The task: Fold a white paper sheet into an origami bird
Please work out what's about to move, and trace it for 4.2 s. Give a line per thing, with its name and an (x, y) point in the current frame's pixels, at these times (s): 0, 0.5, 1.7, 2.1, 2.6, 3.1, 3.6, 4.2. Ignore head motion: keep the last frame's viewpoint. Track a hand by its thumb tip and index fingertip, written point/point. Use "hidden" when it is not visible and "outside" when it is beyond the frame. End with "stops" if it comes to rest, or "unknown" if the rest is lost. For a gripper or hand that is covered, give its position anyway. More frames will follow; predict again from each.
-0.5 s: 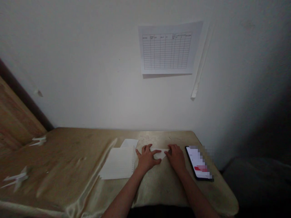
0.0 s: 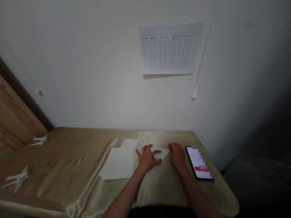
right hand: (171, 148)/(169, 147) (173, 149)/(170, 146) (165, 157)/(165, 149) (163, 160)/(164, 150) (167, 154)/(164, 150) (165, 158)/(164, 150) (163, 159)/(164, 151) (167, 155)/(167, 150)

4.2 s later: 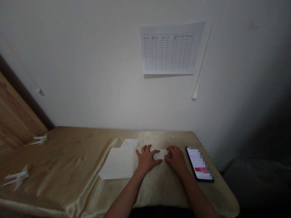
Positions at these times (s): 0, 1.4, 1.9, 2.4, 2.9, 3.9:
left hand: (162, 162)/(159, 151) (156, 155)/(155, 150) (149, 149)/(150, 148) (150, 150)/(150, 150) (155, 155)/(151, 149) (157, 158)/(150, 149)
right hand: (167, 156)/(167, 150) (172, 150)/(169, 149) (172, 150)/(169, 149) (171, 151)/(169, 149) (168, 155)/(168, 149) (164, 161)/(166, 148)

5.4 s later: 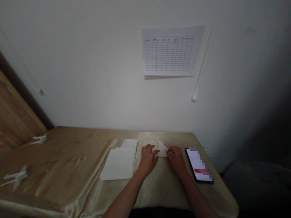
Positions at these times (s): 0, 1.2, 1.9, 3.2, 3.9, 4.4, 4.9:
folded white origami paper: (162, 150) (161, 149) (162, 151) (162, 154) (160, 155) stops
left hand: (157, 157)/(160, 152) (159, 157)/(159, 153) (162, 158)/(159, 151) (155, 157)/(158, 149) (155, 155)/(158, 153) (160, 160)/(160, 152) (159, 159)/(160, 150)
right hand: (168, 152)/(168, 152) (166, 154)/(166, 148) (165, 155)/(167, 148) (168, 154)/(165, 145) (168, 158)/(161, 153) (168, 158)/(163, 153) (167, 157)/(163, 152)

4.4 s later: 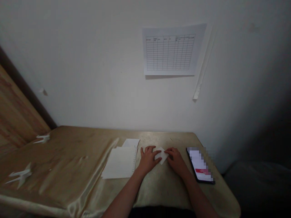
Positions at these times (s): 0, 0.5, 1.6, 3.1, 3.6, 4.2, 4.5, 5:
left hand: (160, 159)/(161, 152) (160, 158)/(161, 149) (162, 159)/(161, 147) (159, 159)/(156, 153) (157, 158)/(155, 156) (156, 156)/(155, 152) (158, 157)/(160, 149) (158, 158)/(160, 148)

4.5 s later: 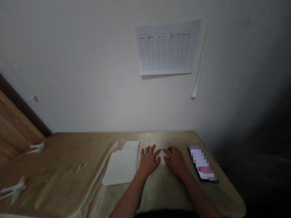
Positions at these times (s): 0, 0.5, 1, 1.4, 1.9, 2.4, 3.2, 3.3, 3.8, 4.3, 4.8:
left hand: (160, 158)/(161, 149) (160, 159)/(161, 148) (160, 158)/(161, 148) (160, 158)/(161, 148) (160, 158)/(160, 149) (160, 158)/(161, 149) (160, 158)/(156, 152) (160, 158)/(155, 152) (164, 164)/(161, 154) (161, 160)/(161, 155) (161, 159)/(162, 155)
right hand: (165, 157)/(163, 149) (166, 156)/(164, 150) (167, 156)/(167, 154) (168, 156)/(171, 157) (168, 156)/(168, 152) (168, 156)/(167, 151) (169, 156)/(171, 156) (169, 155)/(170, 155) (173, 156)/(169, 155) (169, 154)/(168, 152) (168, 154)/(167, 155)

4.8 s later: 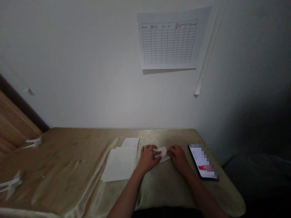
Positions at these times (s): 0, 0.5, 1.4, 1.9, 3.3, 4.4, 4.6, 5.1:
left hand: (161, 157)/(162, 153) (163, 164)/(163, 155) (164, 165)/(163, 158) (165, 164)/(163, 157) (165, 163)/(162, 157) (165, 163)/(165, 154) (165, 163)/(165, 154) (163, 158)/(165, 154)

